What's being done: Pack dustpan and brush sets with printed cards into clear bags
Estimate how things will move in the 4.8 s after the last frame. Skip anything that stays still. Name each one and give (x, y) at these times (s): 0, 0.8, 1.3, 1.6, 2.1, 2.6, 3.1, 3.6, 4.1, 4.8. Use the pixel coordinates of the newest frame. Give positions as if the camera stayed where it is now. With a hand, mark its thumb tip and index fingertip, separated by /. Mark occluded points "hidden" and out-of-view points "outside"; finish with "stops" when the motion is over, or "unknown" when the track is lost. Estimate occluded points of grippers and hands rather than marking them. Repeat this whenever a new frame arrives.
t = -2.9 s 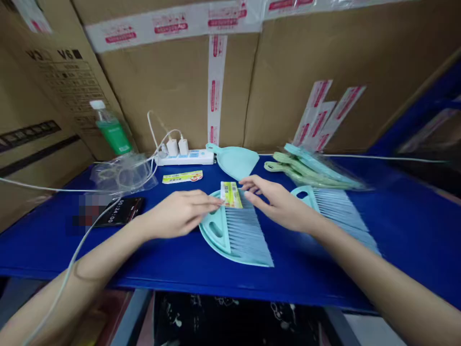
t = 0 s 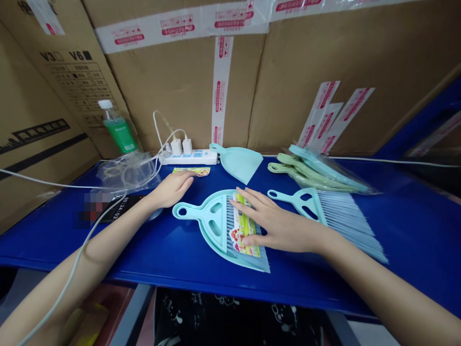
yellow-green printed card: (246, 229) (247, 229) (250, 228) (250, 227) (251, 227) (251, 227) (253, 228) (255, 223) (247, 228) (247, 230)
left hand: (193, 178)/(198, 177) (207, 203)/(215, 203) (208, 205)/(215, 203) (207, 205)/(214, 203) (207, 206)/(215, 205) (207, 206)/(215, 204) (208, 206)/(214, 204) (208, 206)/(215, 203) (208, 206)/(215, 203) (206, 204)/(213, 199)
right hand: (237, 248)/(228, 202) (237, 242)/(227, 202) (240, 238)/(229, 204) (242, 237)/(230, 205) (243, 238)/(237, 200) (241, 239)/(231, 207) (248, 227)/(241, 210) (256, 211)/(250, 195) (245, 202)/(233, 197) (240, 244)/(228, 198)

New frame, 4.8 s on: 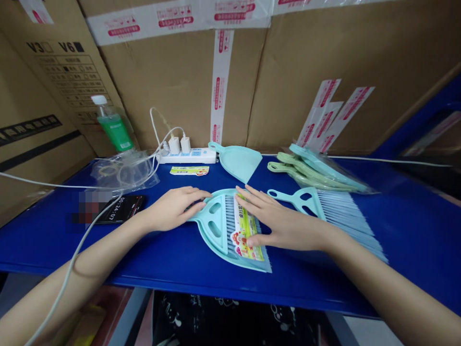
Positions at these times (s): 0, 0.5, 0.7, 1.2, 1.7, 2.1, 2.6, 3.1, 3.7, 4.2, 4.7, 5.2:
yellow-green printed card: (247, 231) (247, 229) (247, 230) (251, 229) (258, 235) (257, 236) (259, 234) (260, 232) (268, 232) (262, 223) (261, 225) (267, 227)
light blue dustpan and brush set: (228, 227) (228, 228) (227, 228) (232, 228) (238, 233) (236, 233) (237, 231) (239, 229) (247, 226) (244, 216) (242, 217) (246, 221)
clear plastic bag: (120, 171) (120, 171) (120, 171) (120, 171) (120, 171) (120, 171) (122, 175) (131, 180) (142, 197) (157, 207) (177, 210) (183, 217)
left hand: (205, 204)/(213, 200) (203, 200)/(212, 200) (204, 199)/(212, 199) (204, 199)/(212, 201) (205, 199)/(215, 203) (172, 182)/(174, 186) (152, 185)/(152, 192) (171, 190)/(168, 199) (191, 217)/(196, 211) (180, 214)/(183, 198) (193, 231)/(205, 209) (203, 222)/(208, 217)
right hand: (241, 246)/(228, 198) (243, 201)/(235, 185) (247, 192)/(236, 191) (251, 189)/(240, 192) (249, 189)/(245, 197) (250, 193)/(247, 201) (252, 193)/(249, 200) (256, 190)/(253, 200) (259, 187)/(252, 197) (264, 182)/(255, 190) (265, 183)/(255, 191) (266, 185)/(257, 193)

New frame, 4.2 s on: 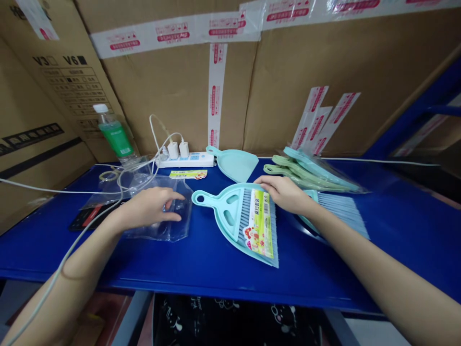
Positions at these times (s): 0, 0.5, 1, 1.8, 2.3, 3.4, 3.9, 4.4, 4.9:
yellow-green printed card: (259, 224) (258, 226) (264, 228) (265, 232) (254, 235) (246, 233) (247, 234) (250, 235) (246, 239)
light blue dustpan and brush set: (241, 218) (240, 219) (244, 222) (246, 227) (238, 230) (231, 228) (231, 229) (233, 229) (229, 232)
clear plastic bag: (157, 210) (176, 213) (182, 219) (177, 215) (178, 214) (185, 217) (187, 217) (187, 220) (199, 226)
left hand: (180, 216)/(183, 201) (192, 233)/(203, 212) (201, 224)/(207, 219) (187, 211)/(192, 210) (196, 212)/(201, 211) (204, 213)/(207, 211) (197, 201)/(200, 200) (164, 198)/(174, 190) (179, 196)/(184, 190)
right hand: (260, 184)/(252, 193) (260, 185)/(251, 193) (262, 187)/(254, 195) (263, 192)/(257, 200) (259, 194)/(250, 203) (255, 193)/(245, 201) (254, 193)/(245, 200) (255, 193)/(246, 200) (253, 196)/(242, 203)

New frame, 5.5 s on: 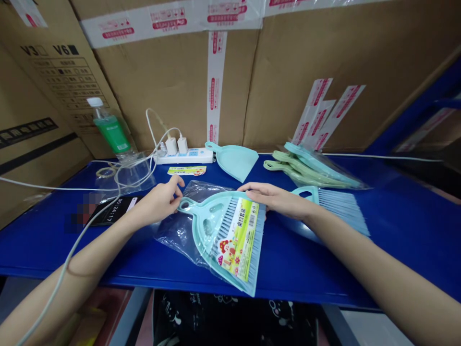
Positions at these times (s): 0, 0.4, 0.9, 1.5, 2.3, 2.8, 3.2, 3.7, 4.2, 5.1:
yellow-green printed card: (240, 240) (235, 240) (233, 234) (244, 220) (242, 212) (239, 213) (234, 212) (231, 214) (226, 219) (223, 221)
light blue dustpan and brush set: (223, 233) (220, 232) (218, 227) (223, 215) (220, 208) (219, 208) (216, 208) (213, 209) (209, 213) (206, 215)
clear plastic bag: (198, 227) (200, 227) (201, 224) (209, 218) (210, 212) (210, 213) (208, 213) (213, 215) (219, 221) (216, 224)
left hand: (179, 198)/(183, 190) (177, 198)/(184, 192) (174, 192)/(181, 190) (177, 200)/(186, 193) (169, 201)/(181, 188) (170, 200)/(181, 190) (169, 198)/(179, 188) (166, 199)/(177, 189) (163, 196)/(174, 193) (159, 196)/(169, 195)
right hand: (240, 195)/(235, 198) (241, 189)/(233, 200) (249, 179)/(229, 193) (250, 178)/(234, 187) (246, 198)/(236, 184) (237, 212)/(236, 197) (243, 211)/(244, 188) (250, 219)/(251, 190) (251, 216)/(248, 195) (247, 202)/(237, 204)

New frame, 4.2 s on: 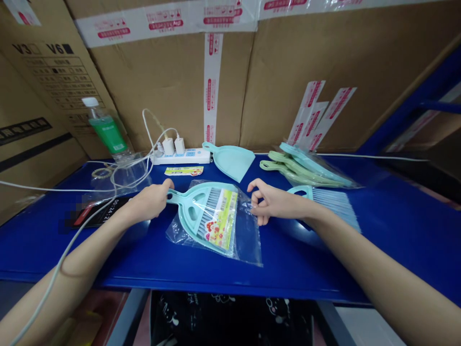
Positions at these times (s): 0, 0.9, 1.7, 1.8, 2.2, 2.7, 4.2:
left hand: (159, 197)/(171, 194) (155, 197)/(166, 196) (155, 197)/(166, 196) (155, 197)/(166, 196) (154, 197)/(166, 195) (154, 197)/(167, 194) (208, 255)/(217, 235)
right hand: (247, 215)/(245, 195) (243, 201)/(233, 204) (234, 208)/(223, 202) (233, 208)/(224, 201) (235, 204)/(229, 203) (244, 198)/(236, 192) (247, 199)/(246, 202)

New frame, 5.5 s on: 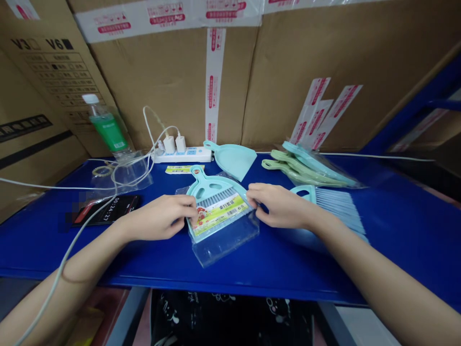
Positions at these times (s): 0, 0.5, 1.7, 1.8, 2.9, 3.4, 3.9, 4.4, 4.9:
left hand: (180, 218)/(195, 230) (201, 228)/(194, 222) (204, 228)/(198, 212) (205, 229)/(199, 214) (203, 226)/(203, 232) (205, 226)/(205, 232) (204, 229)/(203, 236) (204, 228)/(213, 233) (200, 227)/(220, 230)
right hand: (261, 209)/(259, 209) (251, 214)/(254, 216) (242, 223)/(253, 216) (242, 224)/(253, 217) (243, 230)/(250, 229) (243, 226)/(241, 232) (244, 226)/(245, 234) (245, 225)/(243, 229) (250, 227)/(252, 221)

